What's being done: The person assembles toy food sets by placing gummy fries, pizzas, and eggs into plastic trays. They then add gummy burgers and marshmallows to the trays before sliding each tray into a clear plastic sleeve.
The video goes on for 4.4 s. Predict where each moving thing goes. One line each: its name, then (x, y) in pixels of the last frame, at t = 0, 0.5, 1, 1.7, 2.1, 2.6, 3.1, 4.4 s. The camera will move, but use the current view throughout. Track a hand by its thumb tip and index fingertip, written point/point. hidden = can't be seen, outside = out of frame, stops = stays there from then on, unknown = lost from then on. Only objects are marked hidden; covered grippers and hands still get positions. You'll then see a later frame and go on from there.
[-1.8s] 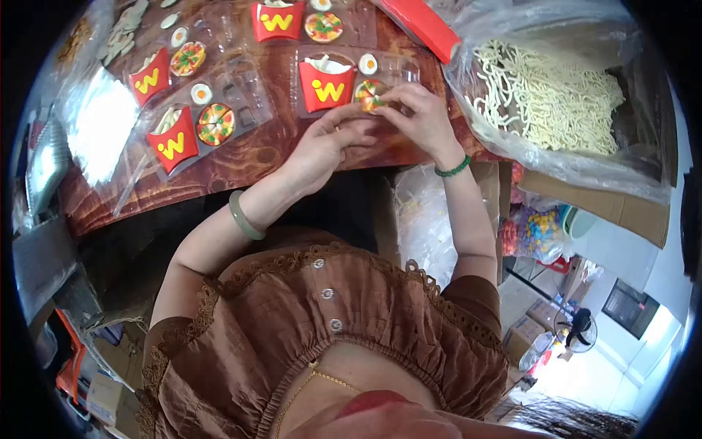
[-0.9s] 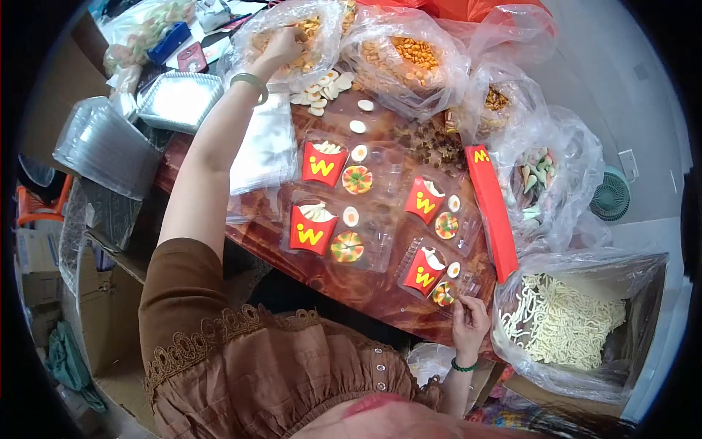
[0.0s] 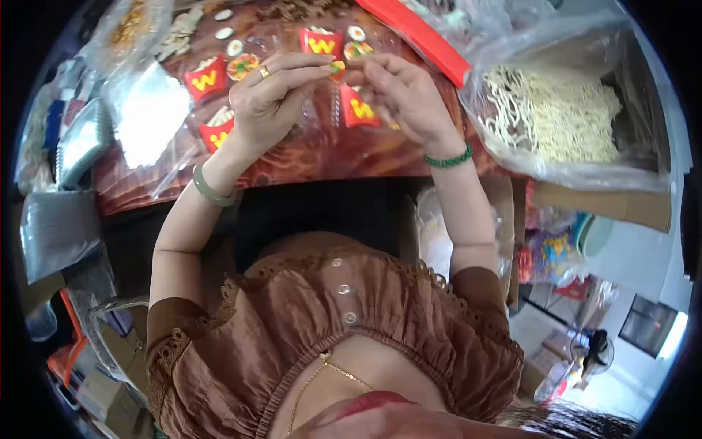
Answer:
gummy pizza slice: (338, 67) (415, 105) (408, 113) (404, 115) (411, 116) (411, 116) hidden hidden
left hand: (312, 75)/(326, 68) (388, 120)/(405, 110) (379, 155)/(395, 146) (381, 155)/(396, 145) (382, 158)/(398, 149) (372, 127)/(391, 106) outside outside
right hand: (368, 66)/(351, 65) (421, 100)/(413, 96) (412, 109)/(411, 103) (405, 126)/(404, 117) (428, 121)/(423, 110) (442, 115)/(439, 98) (459, 128)/(466, 118) (452, 132)/(452, 125)

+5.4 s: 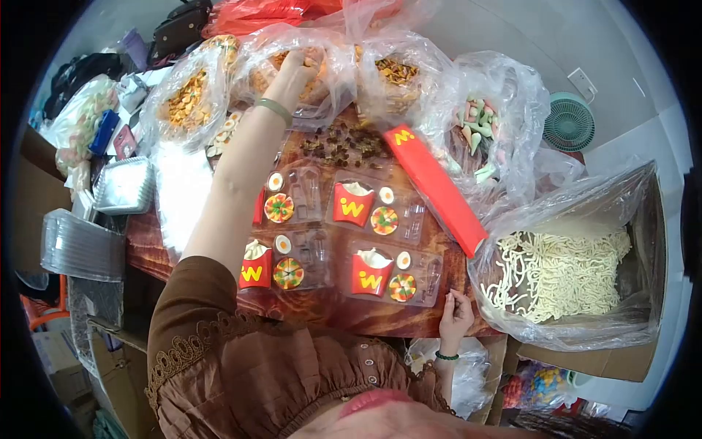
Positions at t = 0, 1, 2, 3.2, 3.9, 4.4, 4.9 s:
clear bag of orange gummy burgers: (292, 75) (292, 75) (292, 75) (284, 75) (290, 73) (285, 73) (264, 72)
handful of gummy burgers: hidden (279, 57) (285, 74) hidden hidden hidden hidden
left hand: (297, 46)/(311, 42) (265, 41)/(271, 41) (284, 53)/(288, 55) (289, 57)/(295, 56) (294, 57)/(295, 59) (287, 57)/(284, 57) (284, 44)/(284, 53)
right hand: (451, 297)/(452, 292) (450, 297)/(451, 291) (458, 288)/(460, 281) (287, 68)/(296, 65) (286, 57)/(288, 52) (287, 57)/(288, 48) (270, 46)/(272, 36)

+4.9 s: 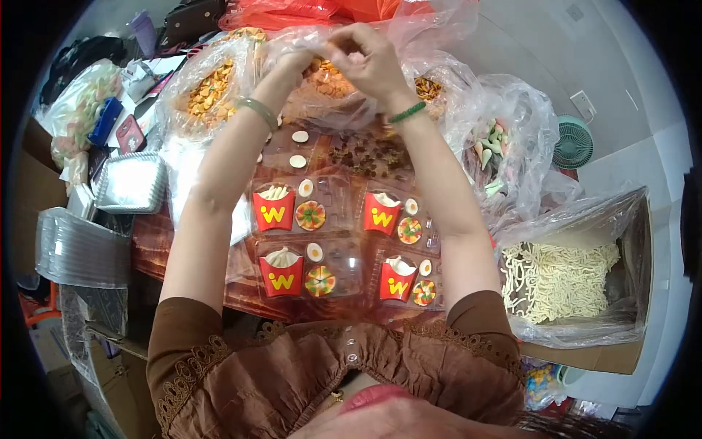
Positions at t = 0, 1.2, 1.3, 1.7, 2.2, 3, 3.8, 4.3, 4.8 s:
clear bag of orange gummy burgers: (326, 79) hidden hidden hidden hidden hidden (419, 191) hidden hidden
handful of gummy burgers: hidden (341, 228) (336, 238) (332, 260) (338, 259) (318, 270) (357, 319) (295, 315) (311, 306)
small gummy burger: hidden hidden hidden hidden (343, 323) (343, 323) (344, 324) (344, 325) (321, 314)
left hand: (318, 46)/(317, 55) (345, 202)/(356, 212) (337, 211)/(351, 221) (332, 238)/(348, 242) (335, 237)/(350, 245) (312, 248)/(329, 249) (370, 301)/(390, 291) (296, 292)/(314, 283) (312, 286)/(325, 289)
right hand: (330, 51)/(331, 41) (364, 215)/(357, 202) (358, 229)/(349, 215) (352, 245)/(349, 233) (353, 243)/(350, 233) (326, 254)/(318, 245) (536, 391)/(545, 388) (343, 325)/(344, 314) (330, 312)/(320, 305)

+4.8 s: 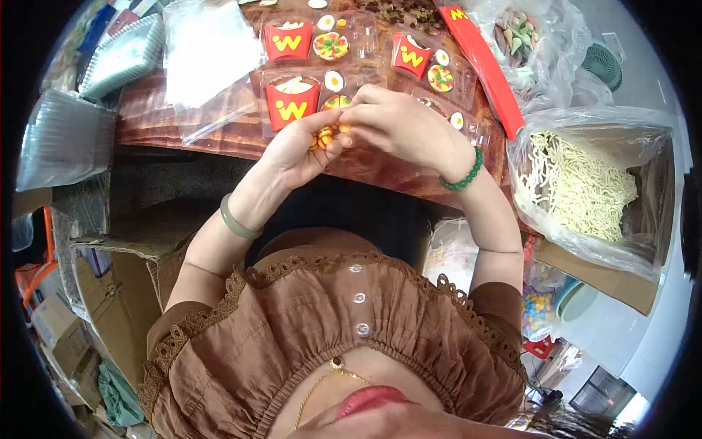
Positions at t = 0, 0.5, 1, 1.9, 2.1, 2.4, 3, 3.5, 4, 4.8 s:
handful of gummy burgers: (327, 136) (314, 104) (308, 105) (320, 127) (320, 153) (320, 150) (327, 136) (382, 125) (405, 121) (416, 159)
small gummy burger: (344, 127) (343, 20) stops
small gummy burger: hidden hidden hidden (341, 86) (349, 79) (350, 74) (358, 78) stops
small gummy burger: hidden hidden hidden hidden hidden hidden hidden (432, 97) (455, 64) (458, 64)
left hand: (330, 109)/(346, 114) (320, 74)/(343, 76) (314, 73)/(332, 72) (324, 93)/(351, 92) (326, 122)/(352, 121) (324, 122)/(349, 121) (322, 108)/(351, 101) (389, 99)/(407, 102) (404, 86)/(438, 100) (431, 140)/(444, 149)
right hand: (356, 130)/(343, 120) (347, 18)/(349, 12) (342, 20)/(346, 15) (343, 88)/(345, 81) (349, 84)/(359, 78) (353, 73)/(358, 66) (356, 117)/(352, 101) (441, 102)/(441, 91) (458, 59)/(462, 54) (478, 130)/(482, 127)

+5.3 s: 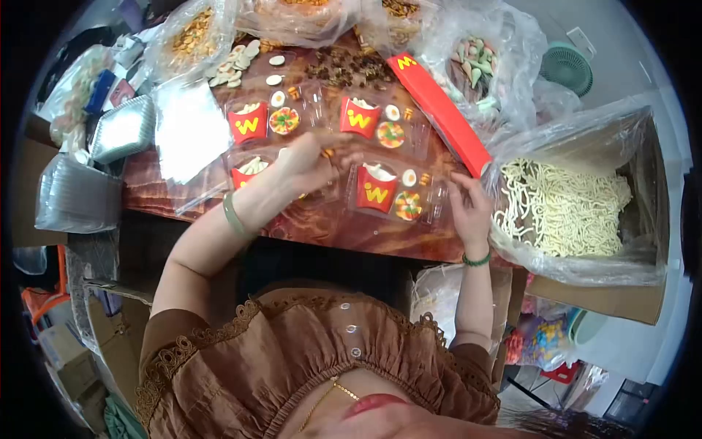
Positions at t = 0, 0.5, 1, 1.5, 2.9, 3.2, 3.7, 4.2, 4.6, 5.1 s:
handful of gummy hot dogs: hidden hidden hidden (409, 18) (412, 279) (414, 275) (369, 231) (361, 204) (359, 199) (386, 214)
gummy hot dog: hidden hidden hidden hidden hidden hidden (405, 198) (409, 123) (407, 129) (407, 129)
gummy hot dog: hidden hidden hidden hidden hidden hidden hidden hidden (369, 178) (403, 211)
left hand: (338, 136)/(350, 136) (389, 6)/(395, 11) (402, 23)/(397, 24) (409, 10)/(414, 9) (429, 262)/(445, 271) (424, 257)/(442, 269) (379, 212)/(399, 222) (365, 183)/(385, 189) (360, 169)/(375, 176) (400, 196)/(408, 197)
right hand: (452, 186)/(453, 178) (467, 227)/(472, 218) (464, 225)/(466, 218) (464, 225)/(466, 218) (542, 326)/(540, 326) (504, 290)/(508, 281) (409, 204)/(412, 195) (408, 123)/(414, 123) (380, 185)/(377, 172) (410, 211)/(408, 205)

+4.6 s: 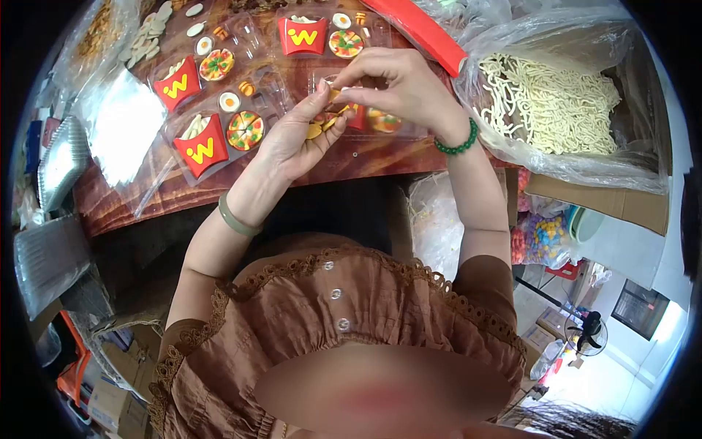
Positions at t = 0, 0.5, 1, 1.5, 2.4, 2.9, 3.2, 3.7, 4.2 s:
handful of gummy hot dogs: (326, 121) (363, 130) (338, 152) (335, 151) (255, 136) (232, 140) (223, 142) (213, 139) (232, 175)
gummy hot dog: (332, 93) (383, 122) (401, 101) (401, 97) hidden hidden hidden hidden (379, 103)
gummy hot dog: hidden hidden hidden hidden (260, 114) (228, 41) (239, 41) (221, 47) (221, 47)
gummy hot dog: hidden hidden hidden hidden hidden hidden hidden (218, 129) (253, 101)
left hand: (318, 87)/(338, 90) (375, 105)/(385, 105) (346, 124)/(362, 126) (339, 123)/(358, 123) (243, 106)/(270, 95) (216, 114)/(239, 97) (206, 116)/(229, 98) (196, 114)/(220, 90) (220, 144)/(245, 130)
right hand: (348, 96)/(340, 82) (393, 121)/(388, 114) (403, 100)/(407, 95) (406, 99)/(410, 93) (272, 111)/(266, 104) (235, 45)/(238, 37) (236, 40)/(238, 28) (226, 127)/(218, 118) (253, 108)/(260, 95)

